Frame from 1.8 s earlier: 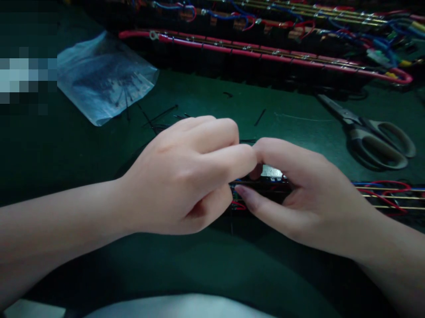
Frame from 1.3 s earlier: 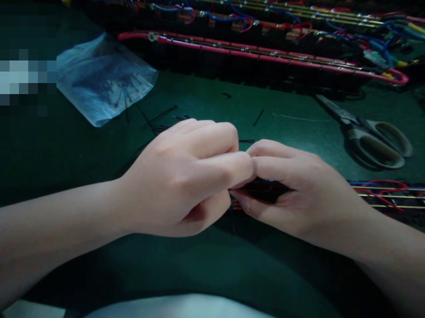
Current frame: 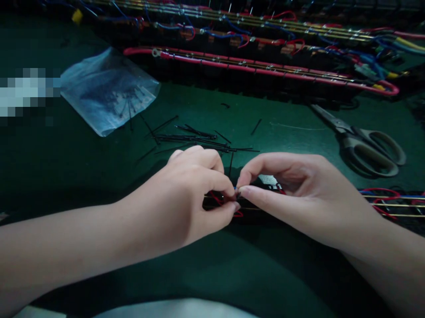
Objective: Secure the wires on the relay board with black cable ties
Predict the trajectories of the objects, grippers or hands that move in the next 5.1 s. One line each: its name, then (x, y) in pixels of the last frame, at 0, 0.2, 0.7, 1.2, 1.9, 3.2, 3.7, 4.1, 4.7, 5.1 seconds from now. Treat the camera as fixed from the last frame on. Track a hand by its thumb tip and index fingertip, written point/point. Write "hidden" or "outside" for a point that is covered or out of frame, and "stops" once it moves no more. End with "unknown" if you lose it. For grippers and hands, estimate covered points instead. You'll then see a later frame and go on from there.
left hand: (228, 194)/(229, 204) (227, 196)/(228, 205) (228, 197)/(226, 207) (229, 197)/(219, 204) (233, 197)/(226, 209) (235, 187)/(224, 199) (233, 187)/(220, 198) (231, 189)/(225, 200) (227, 193)/(228, 203) (229, 191)/(228, 202)
right hand: (242, 190)/(241, 196) (235, 187)/(238, 194) (237, 190)/(236, 192) (242, 193)/(238, 197) (243, 187)/(237, 192) (242, 187)/(245, 190) (244, 188)/(245, 195) (247, 189)/(251, 196) (240, 180)/(251, 195) (236, 184)/(248, 204)

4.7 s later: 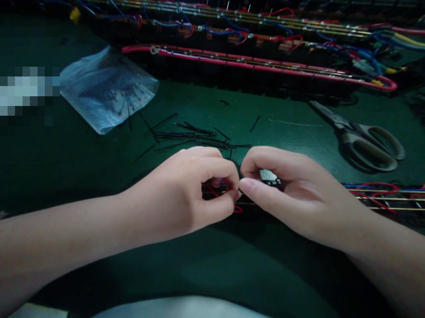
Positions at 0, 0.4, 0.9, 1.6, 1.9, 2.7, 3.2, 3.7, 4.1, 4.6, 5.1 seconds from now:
black-handled scissors: (355, 136) (355, 136) (355, 136) (355, 136) (355, 136) (355, 136) (355, 136) (355, 136) (355, 136) (355, 135) (346, 127)
long black wired relay board: (375, 197) (375, 197) (375, 197) (375, 197) (375, 197) (375, 197) (375, 197) outside outside (422, 245) (407, 250)
black cable tie: (239, 188) (237, 187) (241, 188) (243, 188) (245, 184) (245, 184) (241, 176) (233, 169) (228, 165) (228, 165) (228, 177)
left hand: (226, 189)/(228, 199) (229, 187)/(228, 198) (230, 192)/(231, 200) (226, 194)/(228, 204) (224, 194)/(223, 206) (224, 195)/(224, 205) (237, 189)/(239, 159) (236, 189)/(233, 196) (254, 236)/(240, 225) (230, 220)/(236, 219) (235, 216)/(227, 209)
right hand: (239, 176)/(251, 190) (235, 180)/(248, 199) (241, 181)/(246, 199) (248, 178)/(254, 198) (244, 183)/(252, 202) (245, 177)/(266, 202) (295, 141)/(341, 174) (280, 151)/(328, 183) (281, 131)/(317, 180) (358, 130)/(363, 123) (346, 134)/(350, 127)

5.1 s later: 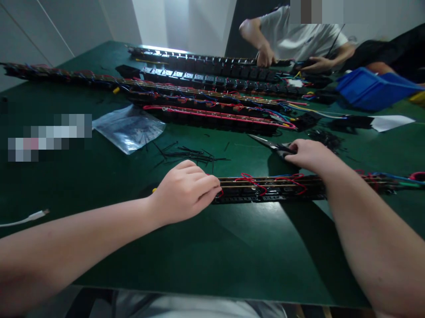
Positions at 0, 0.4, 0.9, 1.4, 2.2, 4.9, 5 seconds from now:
black-handled scissors: (280, 149) (276, 152) (241, 186) (235, 185) (254, 172) hidden (235, 174)
long black wired relay board: (289, 188) (291, 191) (225, 188) stops
black cable tie: (214, 178) (215, 185) (215, 181) (214, 180) (212, 170) (213, 174) (213, 173)
left hand: (218, 188)/(215, 190) (213, 174)/(212, 180) (212, 171)/(212, 176) (211, 170)/(212, 174) (214, 159)/(211, 162) (216, 162)/(212, 165) (216, 162)/(211, 165)
right hand: (281, 153)/(283, 150) (267, 166)/(272, 154) (239, 209)/(251, 184) (232, 207)/(245, 183) (253, 193)/(265, 175) unknown

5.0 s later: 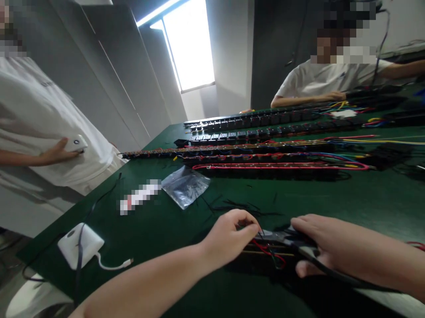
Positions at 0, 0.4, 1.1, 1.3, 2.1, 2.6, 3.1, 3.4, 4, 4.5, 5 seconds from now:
black-handled scissors: (292, 240) (287, 243) (289, 241) (282, 242) (272, 240) (303, 209) (307, 198) (310, 200) stops
black cable tie: (263, 236) (254, 233) (254, 231) (253, 227) hidden hidden hidden hidden hidden hidden hidden
left hand: (263, 225)/(258, 227) (257, 219)/(254, 219) (249, 216)/(249, 218) (249, 216)/(248, 218) (249, 216)/(248, 219) (237, 203)/(237, 206) (235, 206)/(232, 205) (229, 200)/(226, 200) (229, 201)/(225, 203) (230, 200)/(227, 203) (213, 195)/(218, 186)
right hand: (296, 271)/(297, 245) (292, 274)/(304, 252) (294, 270)/(307, 244) (289, 274)/(296, 242) (274, 273)/(282, 240) (297, 229)/(312, 213) (312, 209)/(308, 199) (313, 210)/(310, 200) (315, 210)/(312, 202) (323, 212)/(316, 203) (323, 211)/(314, 204)

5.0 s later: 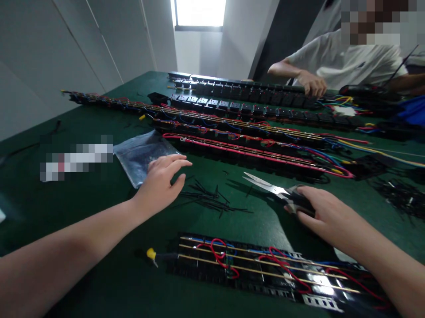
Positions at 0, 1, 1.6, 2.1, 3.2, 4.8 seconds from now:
long black wired relay board: (315, 278) (315, 278) (315, 278) (315, 278) (352, 290) (285, 240)
left hand: (180, 171)/(189, 162) (179, 179)/(181, 168) (182, 192)/(185, 183) (195, 186)/(192, 181) (286, 304)/(265, 253) (238, 255)/(222, 233)
right hand: (293, 208)/(287, 197) (288, 204)/(287, 194) (286, 203)/(286, 195) (285, 201)/(284, 192) (323, 229)/(321, 228) unknown

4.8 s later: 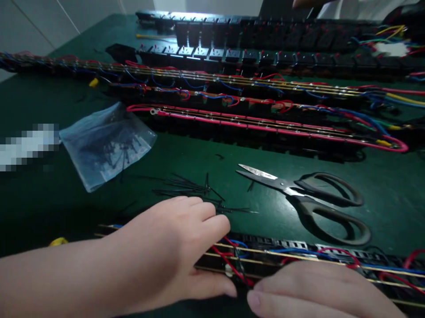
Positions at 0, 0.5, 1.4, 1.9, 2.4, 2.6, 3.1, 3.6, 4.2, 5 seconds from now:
long black wired relay board: (305, 256) (365, 273) (361, 266) (361, 263) (362, 260) (365, 259) (367, 259) (367, 264) stops
left hand: (236, 288)/(212, 253) (200, 259)/(201, 263) (232, 252)/(226, 233) (231, 250)/(224, 236) (231, 250)/(226, 238) (233, 252)/(226, 237) (229, 254)/(235, 236) (231, 262)/(230, 254) (229, 259)/(224, 246) (226, 257)/(229, 242)

